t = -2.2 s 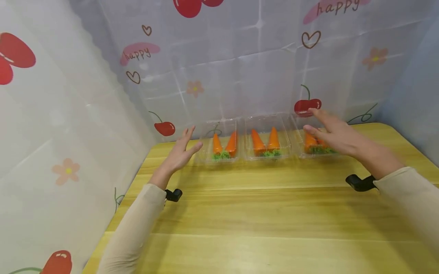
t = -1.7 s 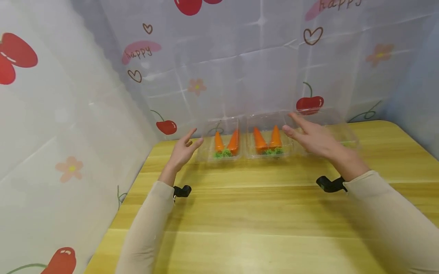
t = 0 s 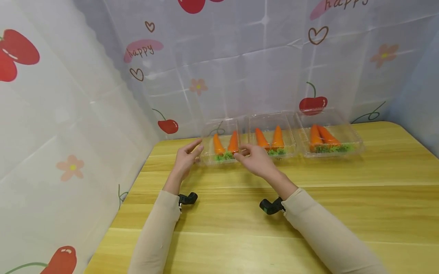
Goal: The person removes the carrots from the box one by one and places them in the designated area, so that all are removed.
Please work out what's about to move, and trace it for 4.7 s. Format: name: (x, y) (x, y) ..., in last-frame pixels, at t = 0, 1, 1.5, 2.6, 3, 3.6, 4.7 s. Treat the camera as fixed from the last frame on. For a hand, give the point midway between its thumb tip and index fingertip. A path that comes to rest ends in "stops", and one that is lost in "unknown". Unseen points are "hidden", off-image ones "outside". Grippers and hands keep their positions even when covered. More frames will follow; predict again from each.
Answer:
clear plastic clamshell box: (223, 142) (212, 150) (211, 153) (209, 158) (208, 162) (205, 166) (201, 166)
dark orange carrot: (233, 143) (223, 149) (219, 151) (217, 155) (214, 156) (210, 160) (205, 161)
light orange carrot: (218, 145) (208, 155) (205, 158) (205, 164) (204, 167) (202, 172) (200, 174)
left hand: (205, 143) (198, 155) (197, 158) (190, 165) (177, 166) (171, 169) (168, 179)
right hand: (237, 150) (237, 155) (231, 170) (228, 173) (229, 174) (231, 175) (233, 171)

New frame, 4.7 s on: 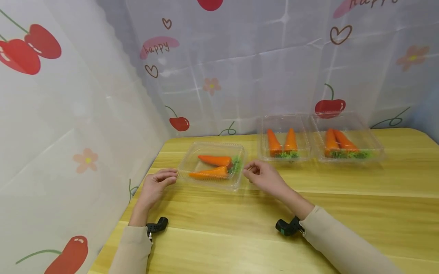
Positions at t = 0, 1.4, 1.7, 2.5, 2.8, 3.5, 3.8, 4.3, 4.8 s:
left hand: (179, 177) (179, 181) (179, 181) (175, 168) (174, 159) (177, 139) (180, 137) (181, 130) (183, 130)
right hand: (245, 172) (238, 186) (239, 186) (241, 172) (241, 158) (242, 133) (243, 127) (243, 119) (243, 120)

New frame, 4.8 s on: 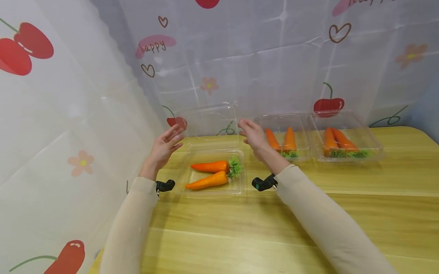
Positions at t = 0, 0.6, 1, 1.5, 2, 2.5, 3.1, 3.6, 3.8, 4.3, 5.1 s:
clear plastic clamshell box: (209, 164) (209, 167) (209, 169) (208, 173) stops
dark orange carrot: (212, 167) (210, 171) (209, 174) stops
light orange carrot: (209, 181) (207, 187) (205, 189) stops
left hand: (181, 130) (182, 135) (184, 139) (188, 145) (189, 149) (189, 148) (186, 151) (181, 159) (181, 161) (179, 171) (177, 177)
right hand: (241, 120) (240, 124) (240, 132) (237, 141) (240, 143) (240, 142) (237, 133) (221, 134) (214, 138) (203, 153) (203, 166)

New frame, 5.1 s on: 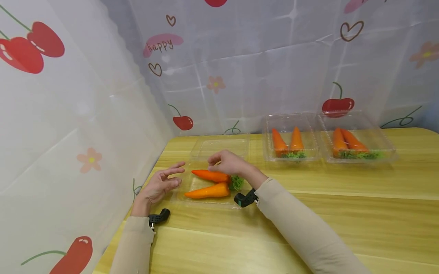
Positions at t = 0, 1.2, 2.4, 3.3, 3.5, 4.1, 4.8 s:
dark orange carrot: (213, 177) (208, 172) (234, 152) (275, 158) (286, 157) (326, 148) (386, 132)
right hand: (210, 166) (213, 173) (238, 156) (278, 162) (290, 161) (331, 152) (395, 132)

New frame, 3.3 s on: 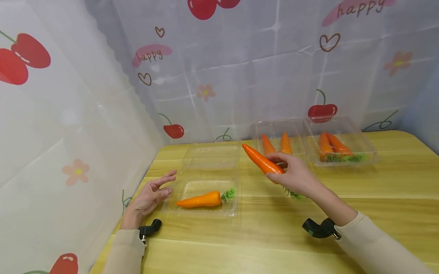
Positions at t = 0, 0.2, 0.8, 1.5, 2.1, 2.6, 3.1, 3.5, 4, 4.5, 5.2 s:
dark orange carrot: (264, 163) (275, 161) (312, 151) (366, 134) (391, 142) (384, 155) (379, 158) (378, 158) (377, 159) (381, 160) (381, 160)
right hand: (268, 166) (279, 165) (317, 155) (375, 135) (397, 141) (395, 155) (391, 158) (393, 159) (393, 158) (399, 146) (355, 132)

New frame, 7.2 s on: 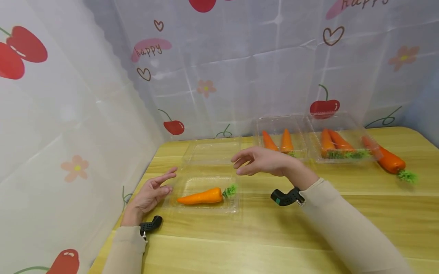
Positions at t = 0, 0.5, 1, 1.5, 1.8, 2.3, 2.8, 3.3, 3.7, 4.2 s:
light orange carrot: (203, 197) (203, 197) (203, 197) (203, 197) (203, 197) (202, 200) (202, 195) (200, 191) (204, 184) (215, 175)
right hand: (236, 167) (219, 172) (210, 177) (207, 184) (206, 188) (209, 198) (208, 194) (206, 191) (209, 186) (219, 176)

